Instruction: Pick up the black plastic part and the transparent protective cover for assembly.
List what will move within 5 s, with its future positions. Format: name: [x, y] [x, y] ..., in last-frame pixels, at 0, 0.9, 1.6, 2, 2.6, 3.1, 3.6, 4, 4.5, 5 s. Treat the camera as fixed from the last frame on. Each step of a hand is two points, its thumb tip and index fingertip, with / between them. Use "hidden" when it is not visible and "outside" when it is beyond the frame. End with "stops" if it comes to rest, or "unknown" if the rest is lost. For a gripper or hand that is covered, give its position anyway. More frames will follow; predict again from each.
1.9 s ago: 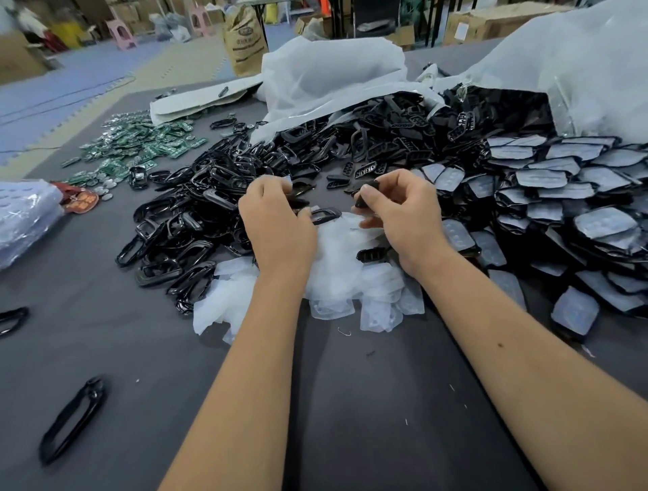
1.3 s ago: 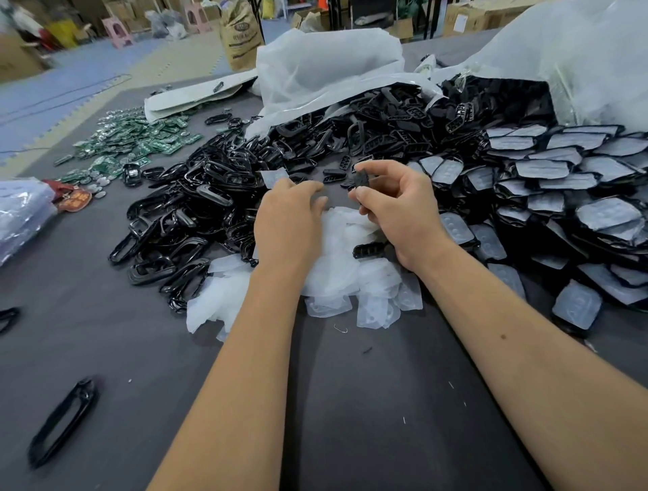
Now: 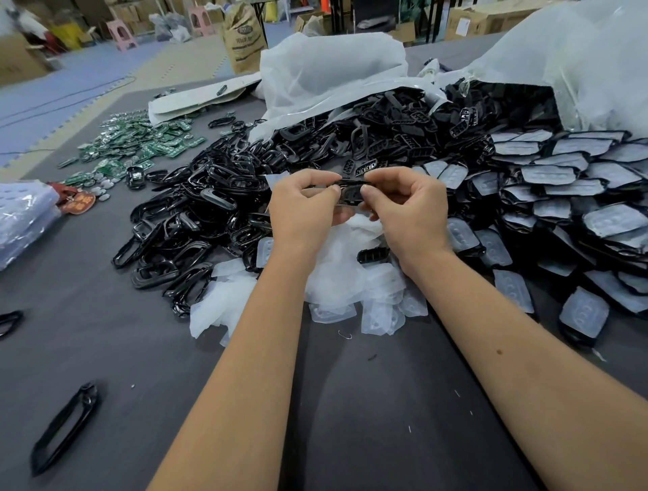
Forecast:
black oval key fob shell: [339, 190] [352, 190] [349, 188] [350, 190] [348, 190] [318, 166] [314, 151] [290, 145] [299, 148] [312, 176]
small black button insert: [352, 191] [354, 194] [349, 192] [351, 193] [350, 194] [325, 165] [320, 151] [296, 143] [306, 145] [320, 173]
translucent silicone cover: hidden hidden hidden hidden hidden hidden hidden [331, 215] [340, 203] [354, 190]
left hand: [332, 195]/[337, 184] [345, 202]/[339, 194] [343, 190]/[341, 191] [342, 183]/[346, 193] [341, 201]/[343, 185] [313, 176]/[311, 163] [309, 163]/[304, 151] [285, 156]/[278, 146] [293, 160]/[287, 148] [310, 184]/[311, 169]
right hand: [365, 191]/[365, 181] [359, 192]/[379, 186] [354, 190]/[365, 187] [358, 188]/[367, 179] [354, 186]/[373, 184] [346, 210]/[357, 212] [322, 232]/[338, 212] [326, 215]/[324, 219] [337, 207]/[342, 193] [346, 195]/[350, 188]

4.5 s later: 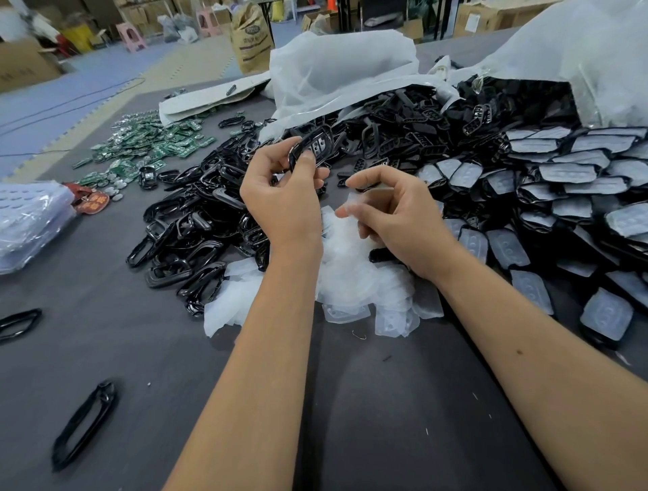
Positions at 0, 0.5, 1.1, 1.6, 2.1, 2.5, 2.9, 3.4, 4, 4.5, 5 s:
black oval key fob shell: [312, 148] [325, 175] [335, 192] [344, 196] [344, 196] [336, 199] [335, 199] [343, 201] stops
small black button insert: [319, 145] [333, 172] [341, 192] [350, 195] [349, 196] hidden hidden hidden hidden hidden hidden
translucent silicone cover: [353, 202] [367, 189] [376, 204] [387, 203] [389, 196] [363, 191] [354, 193] [348, 201] stops
left hand: [305, 159]/[300, 147] [323, 184]/[323, 168] [328, 205]/[329, 184] [335, 208]/[337, 190] [334, 209]/[336, 191] [335, 209]/[336, 189] [339, 210]/[343, 190] [321, 193]/[346, 189] [343, 203]/[351, 190] stops
right hand: [350, 207]/[355, 193] [359, 194]/[363, 187] [364, 183]/[368, 193] [374, 174]/[383, 189] [391, 193]/[359, 175] [370, 188]/[371, 179] [364, 189]/[370, 189] [361, 192]/[369, 195] [364, 187]/[373, 196] stops

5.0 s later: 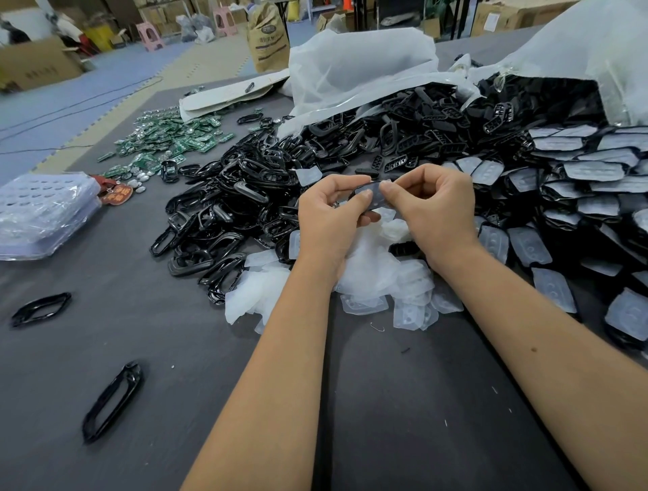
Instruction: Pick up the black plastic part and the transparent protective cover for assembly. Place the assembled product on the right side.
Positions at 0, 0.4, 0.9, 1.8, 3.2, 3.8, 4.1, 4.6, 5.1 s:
black oval key fob shell: [367, 194] [365, 196] [374, 192] [370, 197] [357, 167] [360, 178] [358, 181] [372, 179] [555, 140]
small black button insert: hidden hidden hidden hidden [360, 171] [363, 180] [360, 183] [374, 183] hidden
left hand: [365, 198]/[368, 186] [360, 199]/[366, 186] [370, 194]/[372, 184] [366, 199]/[367, 186] [349, 176]/[351, 175] [350, 181]/[357, 182] [348, 184]/[355, 185] [361, 184]/[368, 180] [534, 175]/[535, 129]
right hand: [382, 182]/[392, 190] [378, 183]/[396, 193] [386, 185]/[391, 189] [382, 182]/[379, 191] [375, 188]/[364, 181] [375, 200]/[377, 173] [373, 205]/[378, 175] [389, 191]/[392, 164] [607, 147]/[569, 126]

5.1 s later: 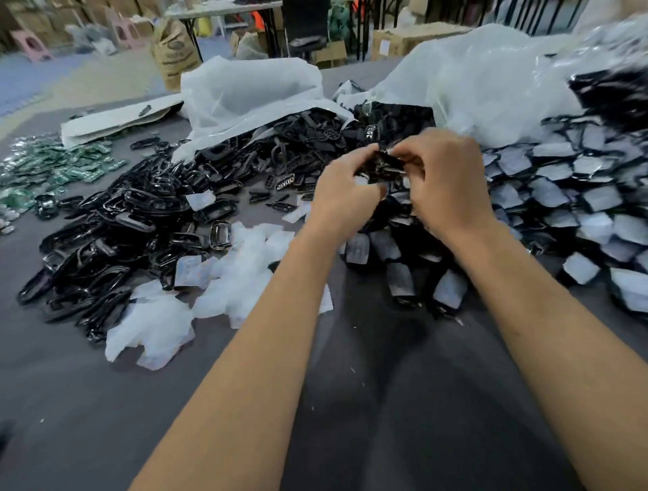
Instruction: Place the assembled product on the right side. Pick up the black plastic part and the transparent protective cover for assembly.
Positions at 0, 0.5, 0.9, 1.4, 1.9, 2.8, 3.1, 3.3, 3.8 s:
black oval key fob shell: hidden hidden hidden [213, 206] [232, 212] [245, 215] [248, 220] [246, 220] [251, 213]
small black button insert: hidden hidden hidden [249, 199] [260, 207] [248, 219] [251, 221] [249, 223] [252, 216]
left hand: [378, 189]/[377, 151] [355, 193]/[366, 176] [237, 225]/[241, 210] [197, 211]/[202, 204] [226, 224]/[230, 210] [232, 235]/[238, 208] [230, 236]/[244, 207] [231, 234]/[243, 208] [243, 225]/[242, 208]
right hand: [419, 164]/[395, 149] [403, 165]/[382, 164] [294, 202]/[276, 199] [259, 208]/[249, 194] [261, 223]/[259, 194] [261, 219]/[254, 212] [267, 215]/[254, 211] [263, 217]/[252, 211] [259, 212]/[265, 207]

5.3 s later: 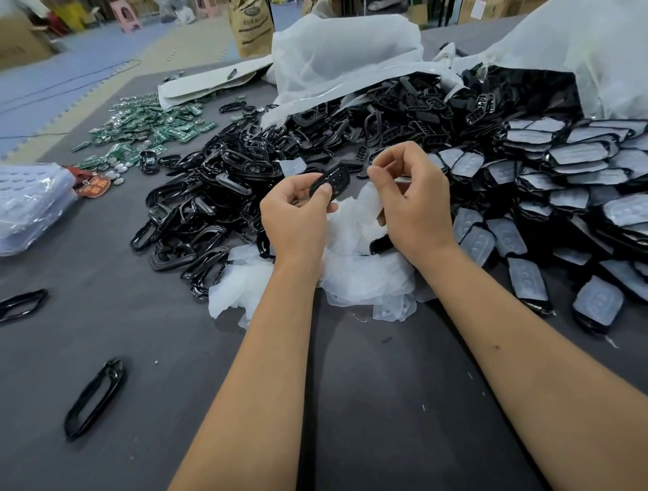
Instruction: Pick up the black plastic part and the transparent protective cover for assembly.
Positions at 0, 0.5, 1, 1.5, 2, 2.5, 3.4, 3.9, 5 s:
black oval key fob shell: [330, 183] [326, 183] [323, 180] [332, 182] [338, 184] [351, 181] [352, 187] [351, 184] [356, 188]
translucent silicone cover: hidden [347, 205] [350, 201] [367, 165] [361, 181] [356, 186] [354, 188] [352, 186] [359, 188]
left hand: [324, 192]/[321, 182] [321, 191]/[319, 182] [317, 189]/[313, 181] [324, 193]/[324, 181] [331, 197]/[333, 173] [337, 197]/[347, 171] [343, 191]/[350, 174] [339, 191]/[347, 171] [344, 190]/[350, 177]
right hand: [375, 166]/[376, 170] [340, 191]/[347, 203] [355, 187]/[361, 192] [377, 164]/[371, 172] [374, 171]/[365, 166] [363, 175]/[372, 182] [367, 173]/[375, 181] [361, 175]/[372, 177] [356, 187]/[362, 190]

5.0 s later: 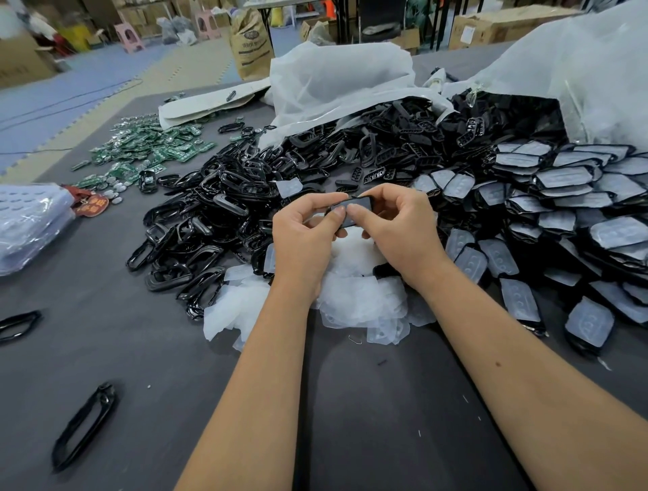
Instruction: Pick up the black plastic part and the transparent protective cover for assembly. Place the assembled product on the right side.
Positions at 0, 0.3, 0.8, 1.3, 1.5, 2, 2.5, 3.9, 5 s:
black oval key fob shell: [350, 210] [351, 212] [348, 212] [346, 212] [333, 208] [348, 200] [339, 201] [365, 192] hidden
translucent silicone cover: [353, 210] [351, 213] [349, 212] [347, 213] [336, 208] hidden hidden hidden hidden
left hand: [339, 211]/[345, 199] [340, 214]/[347, 201] [335, 210]/[344, 201] [336, 214]/[340, 201] [326, 212]/[329, 199] [333, 205]/[340, 200] [326, 202]/[338, 204] [350, 206]/[349, 189] [444, 184]/[448, 193]
right hand: [351, 209]/[356, 211] [359, 203]/[356, 212] [363, 201]/[354, 208] [366, 200]/[353, 205] [356, 214]/[341, 193] [360, 205]/[353, 207] [361, 215]/[349, 199] [389, 197]/[382, 171] [495, 156]/[464, 151]

